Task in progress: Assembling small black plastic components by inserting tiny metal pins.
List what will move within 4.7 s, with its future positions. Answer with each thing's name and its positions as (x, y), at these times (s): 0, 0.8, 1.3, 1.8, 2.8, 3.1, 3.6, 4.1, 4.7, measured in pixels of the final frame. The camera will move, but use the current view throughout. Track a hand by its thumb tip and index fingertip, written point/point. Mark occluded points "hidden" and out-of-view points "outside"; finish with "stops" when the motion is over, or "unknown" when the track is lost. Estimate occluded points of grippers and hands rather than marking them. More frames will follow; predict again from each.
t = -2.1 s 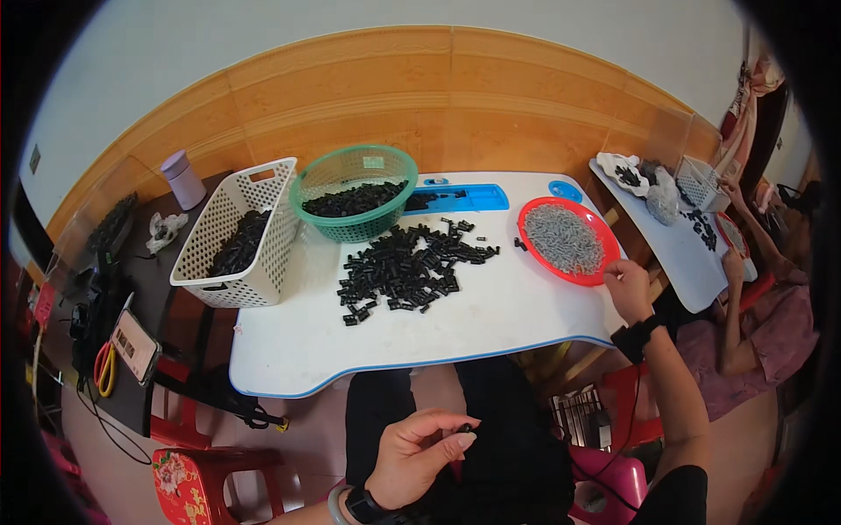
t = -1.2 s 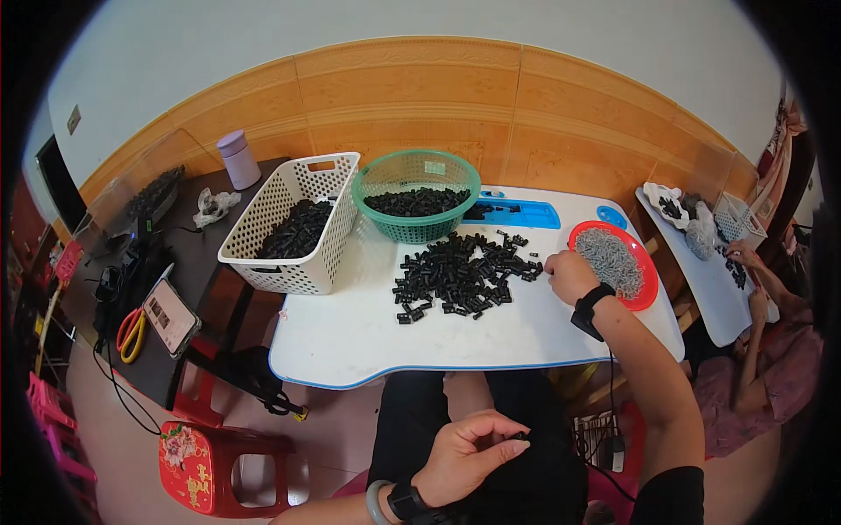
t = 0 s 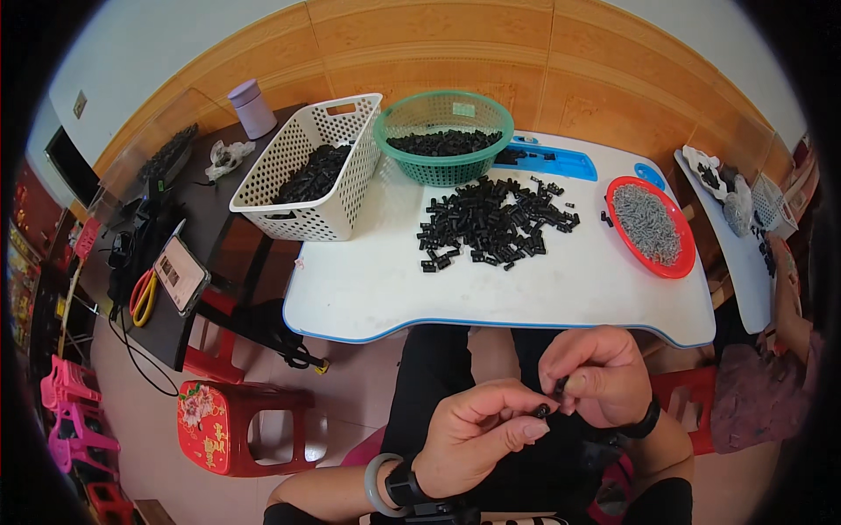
black plastic housing: (540, 412) (542, 416) (540, 420) (544, 422) (529, 425) (477, 280) hidden hidden hidden
small black plastic plunger: (560, 387) (555, 410) (550, 419) (552, 421) (533, 425) (476, 277) hidden hidden hidden
left hand: (535, 428)/(548, 409) (540, 431)/(549, 415) (543, 432)/(544, 416) (546, 436)/(550, 413) (534, 433)/(536, 413) (474, 367)/(471, 328) (462, 337)/(478, 324) (494, 350)/(497, 343) (499, 358)/(498, 352)
right hand: (570, 384)/(558, 372) (567, 414)/(555, 399) (558, 417)/(550, 407) (556, 424)/(548, 411) (536, 423)/(523, 418) (482, 273)/(472, 279) (357, 164)/(362, 160) (600, 231)/(598, 224) (574, 214)/(566, 209)

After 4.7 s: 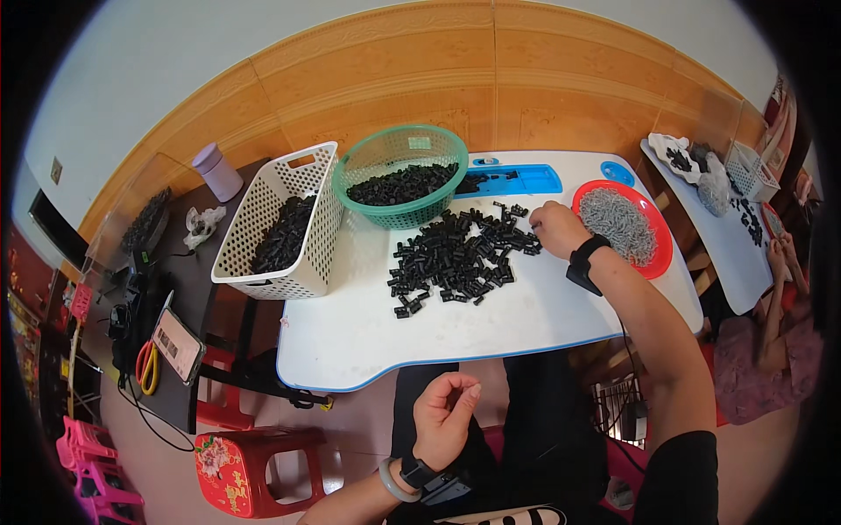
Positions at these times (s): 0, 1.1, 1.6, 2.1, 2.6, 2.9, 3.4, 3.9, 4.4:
small black plastic plunger: hidden hidden (509, 367) (493, 420) (495, 416) hidden hidden hidden hidden
left hand: (477, 391)/(476, 385) (488, 396)/(487, 391) (479, 408)/(474, 387) (486, 428)/(480, 415) (487, 423)/(487, 418) (481, 409)/(486, 409) (494, 400)/(489, 398) (518, 367)/(515, 364) (548, 262)/(551, 254)
right hand: (542, 230)/(534, 227) (543, 255)/(542, 251) (519, 362)/(515, 357) (507, 406)/(501, 401) (498, 425)/(492, 411) (549, 358)/(544, 353) (617, 293)/(612, 291) (603, 301)/(599, 297) (603, 301)/(599, 297)

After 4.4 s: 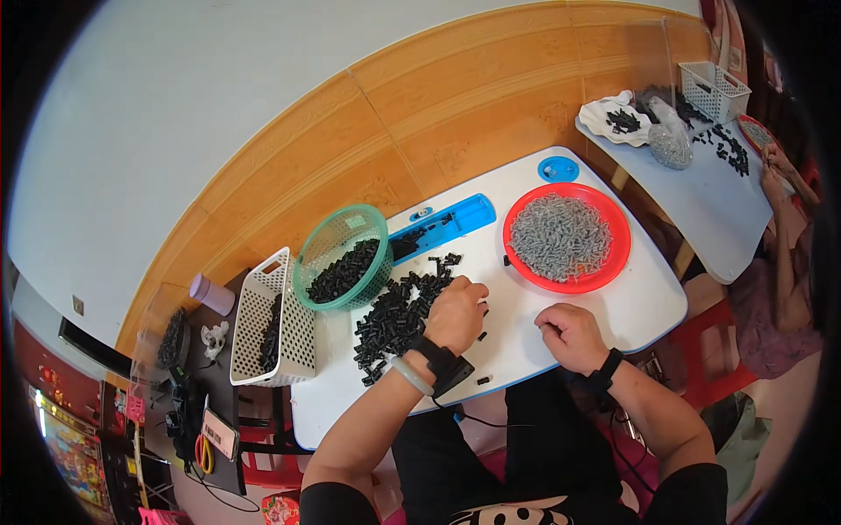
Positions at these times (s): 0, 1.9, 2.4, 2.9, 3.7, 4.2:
black plastic housing: hidden outside outside (473, 421) (483, 372) (471, 389)
left hand: (481, 307)/(482, 299) outside outside (479, 430)/(476, 411) (488, 373)/(483, 365) (478, 392)/(474, 383)
right hand: (548, 329)/(542, 326) (548, 310)/(546, 305) (556, 318)/(547, 316) (586, 301)/(578, 302) (587, 269)/(586, 266) (589, 271)/(588, 268)

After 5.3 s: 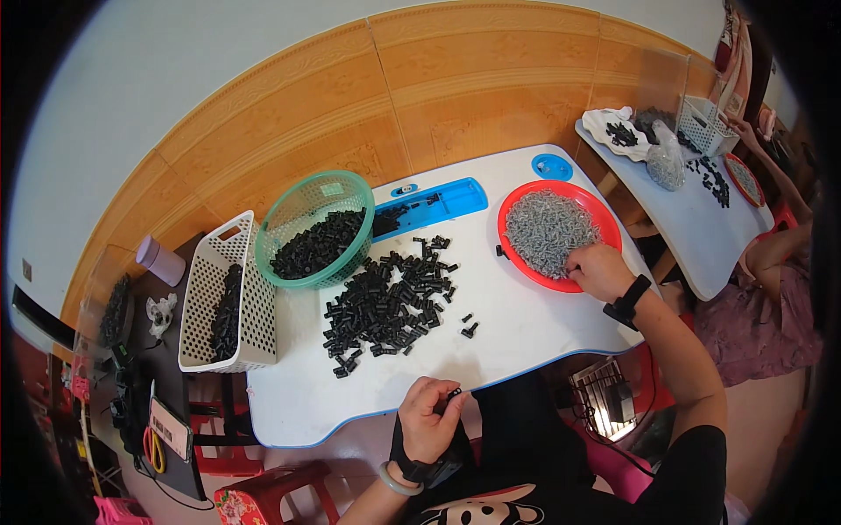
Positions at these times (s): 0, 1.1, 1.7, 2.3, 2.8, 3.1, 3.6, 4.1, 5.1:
small black plastic plunger: hidden hidden hidden hidden hidden (484, 438) (468, 443) (462, 437) (461, 443)
black plastic housing: (453, 392) (452, 391) (467, 433) (464, 440) (467, 443) (471, 446) (466, 447) (451, 442) (459, 446)
tiny silver metal pin: hidden (570, 271) (473, 434) (465, 439) (471, 442) (475, 445) hidden hidden hidden
left hand: (462, 396)/(454, 388) (460, 394)/(452, 388) (477, 439)/(461, 429) (471, 446)/(458, 436) (478, 448)/(462, 436) (478, 455)/(465, 443) (478, 450)/(461, 442) (464, 445)/(450, 433) (473, 453)/(455, 441)
right hand: (574, 274)/(574, 273) (576, 268)/(577, 268) (482, 436)/(476, 429) (472, 442)/(464, 434) (487, 438)/(470, 430) (489, 449)/(482, 434) (484, 445)/(466, 441) (473, 434)/(455, 424) (478, 444)/(459, 442)

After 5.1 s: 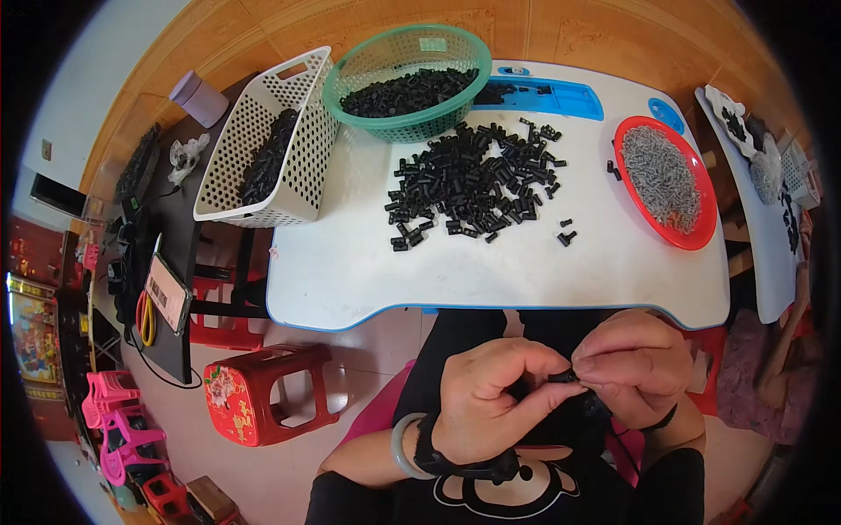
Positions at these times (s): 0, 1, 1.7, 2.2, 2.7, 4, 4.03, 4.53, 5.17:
small black plastic plunger: (574, 375) (575, 384) (578, 391) (579, 390) (568, 390) (565, 396) (566, 396) (569, 386) (572, 390)
black plastic housing: (560, 378) (564, 385) (569, 390) (570, 392) (561, 389) (560, 398) (560, 398) (562, 388) (563, 392)
left hand: (572, 391)/(559, 370) (571, 400)/(565, 384) (565, 412)/(569, 388) (567, 410)/(564, 392) (556, 410)/(560, 390) (556, 412)/(558, 396) (559, 412)/(559, 397) (565, 402)/(558, 391) (569, 405)/(564, 386)
right hand: (590, 381)/(579, 373) (581, 398)/(586, 388) (595, 401)/(592, 393) (588, 393)/(591, 396) (585, 393)/(578, 389) (575, 394)/(575, 397) (575, 394)/(575, 397) (577, 386)/(572, 390) (582, 400)/(581, 395)

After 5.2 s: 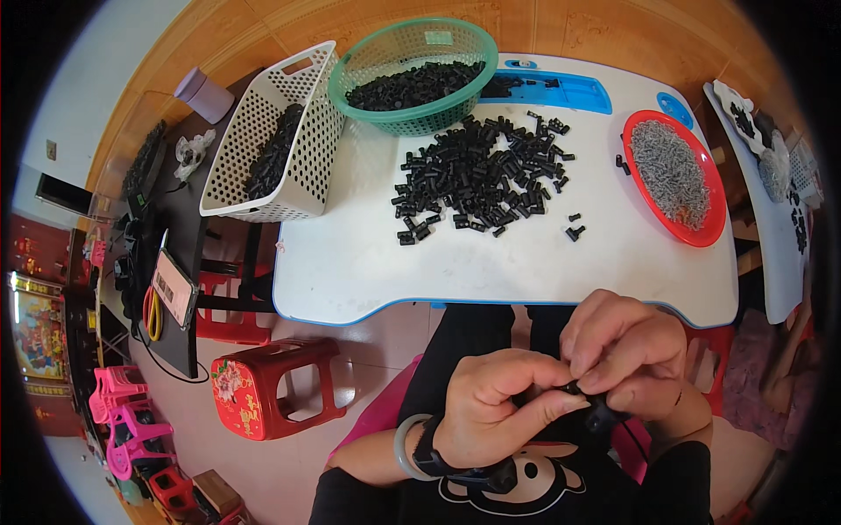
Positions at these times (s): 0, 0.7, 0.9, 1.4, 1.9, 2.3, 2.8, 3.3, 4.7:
small black plastic plunger: (578, 387) (586, 379) (577, 378) (556, 380) (554, 386) (553, 382) (553, 386) (550, 379) (552, 392)
black plastic housing: (569, 388) (574, 385) (566, 383) (545, 385) (542, 391) (543, 386) (545, 389) (544, 384) (544, 397)
left hand: (576, 402)/(570, 383) (573, 401)/(569, 379) (563, 402)/(560, 380) (548, 397)/(539, 377) (544, 402)/(538, 382) (540, 393)/(533, 374) (537, 404)/(542, 378) (534, 395)/(530, 374) (544, 413)/(539, 392)
right hand: (588, 398)/(588, 393) (587, 390)/(585, 373) (576, 384)/(576, 363) (553, 383)/(559, 366) (549, 388)/(552, 367) (542, 387)/(552, 370) (540, 397)/(549, 378) (539, 386)/(549, 368) (548, 400)/(546, 380)

